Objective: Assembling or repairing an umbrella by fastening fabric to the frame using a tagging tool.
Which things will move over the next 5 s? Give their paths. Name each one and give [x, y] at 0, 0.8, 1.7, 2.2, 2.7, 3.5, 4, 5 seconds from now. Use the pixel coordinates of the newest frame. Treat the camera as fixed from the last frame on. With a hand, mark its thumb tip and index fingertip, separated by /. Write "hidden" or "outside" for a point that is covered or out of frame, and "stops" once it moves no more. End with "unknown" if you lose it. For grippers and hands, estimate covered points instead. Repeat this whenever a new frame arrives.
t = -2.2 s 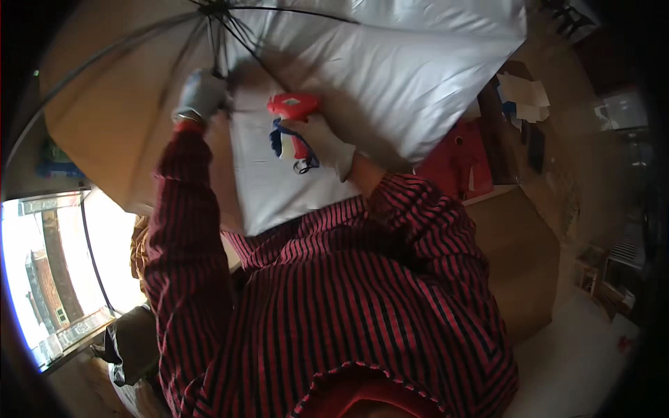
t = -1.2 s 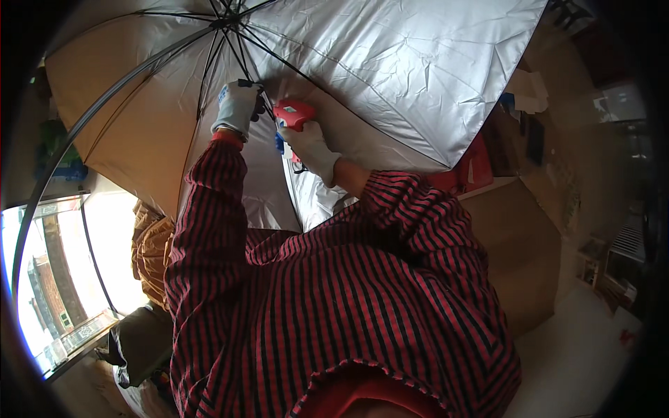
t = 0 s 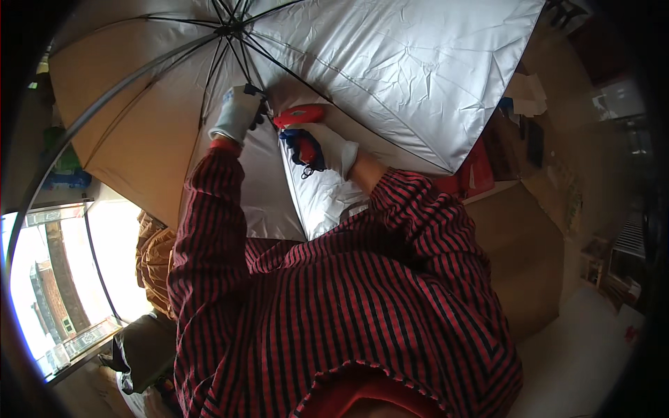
tan umbrella with silver lining: [272, 68] [270, 75] [282, 68] [280, 69] [280, 68] [310, 84] [283, 64] [47, 261]
red tagging gun: [299, 119] [295, 115] [297, 127] [300, 125] [306, 120] [469, 198] hidden hidden
left hand: [253, 91]/[255, 98] [261, 96]/[252, 100] [264, 88]/[266, 103] [263, 91]/[263, 98] [268, 91]/[270, 99] [217, 43]/[246, 46] [250, 35]/[255, 46] [31, 206]/[40, 199]
right hand: [286, 128]/[283, 133] [282, 126]/[284, 130] [286, 141]/[287, 147] [286, 137]/[285, 139] [294, 129]/[289, 135] [465, 181]/[469, 173] [438, 181]/[439, 174] [403, 242]/[382, 234]

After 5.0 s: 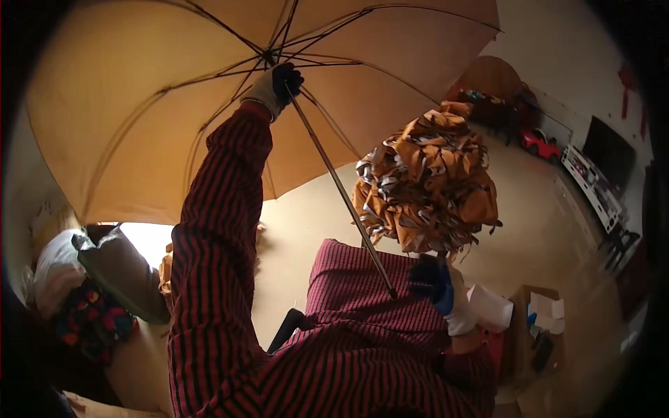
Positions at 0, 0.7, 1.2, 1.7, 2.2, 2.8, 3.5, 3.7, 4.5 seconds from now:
tan umbrella with silver lining: [251, 78] [199, 134] [236, 177] [246, 190] [256, 202] [295, 196] [276, 229] [258, 231] hidden
left hand: [292, 60]/[296, 67] [238, 109]/[241, 118] [264, 158]/[272, 157] [269, 183]/[278, 186] [299, 216]/[306, 222] [236, 241]/[250, 234] [287, 266]/[303, 242] [240, 246]/[256, 223] [303, 239]/[304, 239]
right hand: [441, 266]/[426, 260] [343, 280]/[330, 291] [336, 253]/[325, 260] [332, 265]/[326, 276] [312, 256]/[309, 266] [349, 258]/[345, 265] [287, 262]/[288, 239] [308, 267]/[309, 249] [407, 199]/[411, 194]

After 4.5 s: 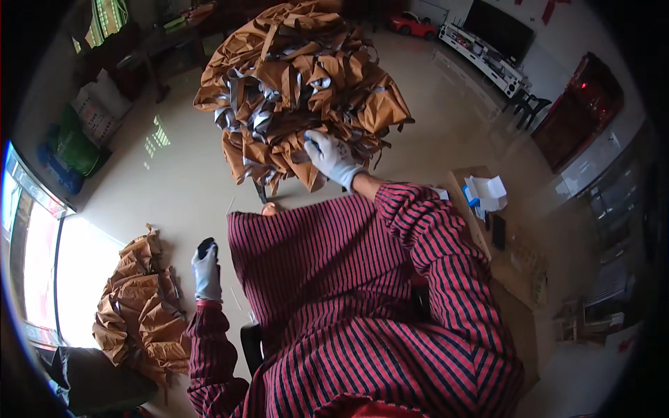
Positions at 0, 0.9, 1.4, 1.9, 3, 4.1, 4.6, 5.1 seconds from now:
tan umbrella with silver lining: hidden [262, 28] [235, 75] [200, 154] [300, 245] [135, 191] [80, 175] hidden
left hand: [213, 246]/[213, 243] [213, 227]/[212, 221] [278, 148]/[215, 128] [146, 184]/[121, 159] [236, 215]/[243, 209] [163, 200]/[171, 195] [128, 176]/[143, 173] [52, 148]/[57, 140]
right hand: [310, 142]/[311, 134] outside unknown

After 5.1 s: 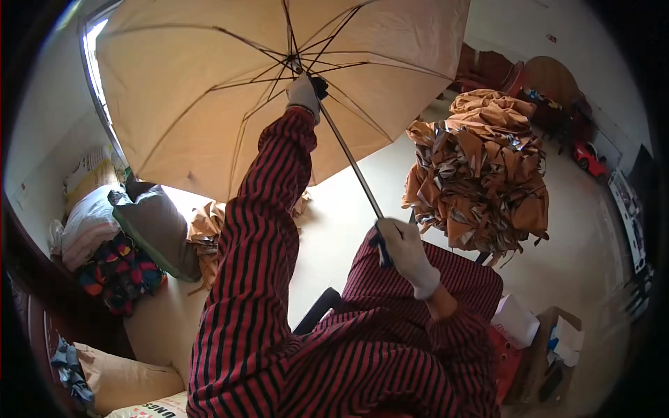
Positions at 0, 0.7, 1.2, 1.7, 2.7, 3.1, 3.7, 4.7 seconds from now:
tan umbrella with silver lining: [277, 78] [324, 65] [394, 121] [471, 176] [453, 196] [442, 195] [451, 189] [431, 227]
red tagging gun: [493, 389] [493, 389] [493, 389] [493, 389] hidden hidden hidden [475, 383]
left hand: [314, 79]/[318, 78] [329, 36]/[339, 44] [379, 98]/[371, 95] [459, 158]/[456, 164] [413, 238]/[408, 224] [408, 239]/[407, 225] [403, 238]/[401, 224] [393, 232]/[394, 222]
right hand: [383, 217]/[376, 238] [410, 257]/[395, 274] [414, 225]/[421, 211] [452, 251]/[461, 234] [473, 249]/[476, 245] [469, 245]/[470, 242] [521, 202]/[523, 190] [468, 396]/[471, 401]

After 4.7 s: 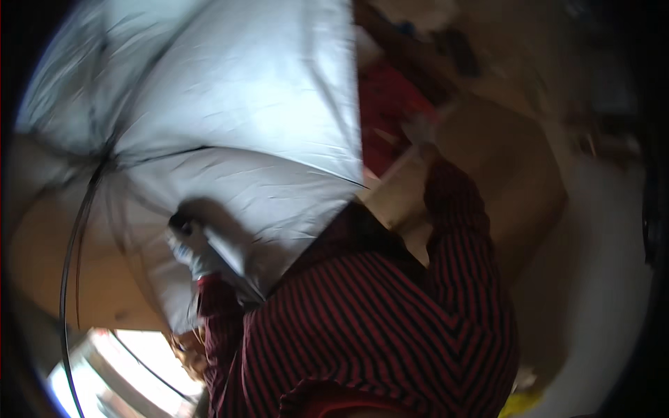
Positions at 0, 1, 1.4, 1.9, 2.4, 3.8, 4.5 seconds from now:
tan umbrella with silver lining: [188, 157] [166, 168] [153, 168] [151, 159] [154, 160] [145, 165] [148, 164]
red tagging gun: [402, 134] [132, 229] [165, 181] [165, 186] [166, 183] [154, 188] [153, 175]
left hand: [193, 213]/[182, 210] [196, 201]/[187, 200] [179, 208]/[176, 202] [164, 193]/[161, 189] [163, 194]/[163, 188] [168, 196]/[169, 195] [110, 214]/[105, 212]
right hand: [410, 124]/[416, 119] [243, 191]/[217, 158] [176, 179]/[182, 182] [178, 189]/[183, 191] [176, 188]/[177, 188] [178, 208]/[171, 200] [165, 178]/[164, 174]

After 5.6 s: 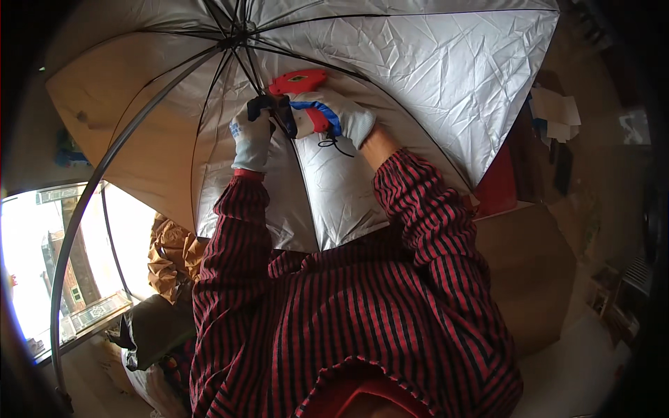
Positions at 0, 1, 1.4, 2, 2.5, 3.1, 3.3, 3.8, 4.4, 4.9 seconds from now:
tan umbrella with silver lining: [272, 73] [262, 79] [257, 73] [273, 72] [278, 77] [285, 64] [288, 65] [277, 71] [283, 69] [275, 72]
red tagging gun: [299, 86] [291, 91] [296, 109] [272, 132] [347, 55] [303, 89] [302, 95] [305, 87] [301, 97] [304, 87]
left hand: [265, 107]/[267, 105] [270, 112]/[269, 109] [228, 88]/[227, 85] [220, 87]/[211, 79] [284, 122]/[267, 114] [276, 105]/[274, 98] [278, 106]/[275, 98] [269, 106]/[272, 103] stops
right hand: [297, 113]/[286, 100] [286, 113]/[286, 115] [298, 123]/[289, 126] [265, 151]/[264, 136] [321, 71]/[326, 68] [292, 103]/[293, 102] [291, 108]/[290, 104] [313, 115]/[301, 104] [291, 111]/[290, 104] [310, 117]/[300, 101]

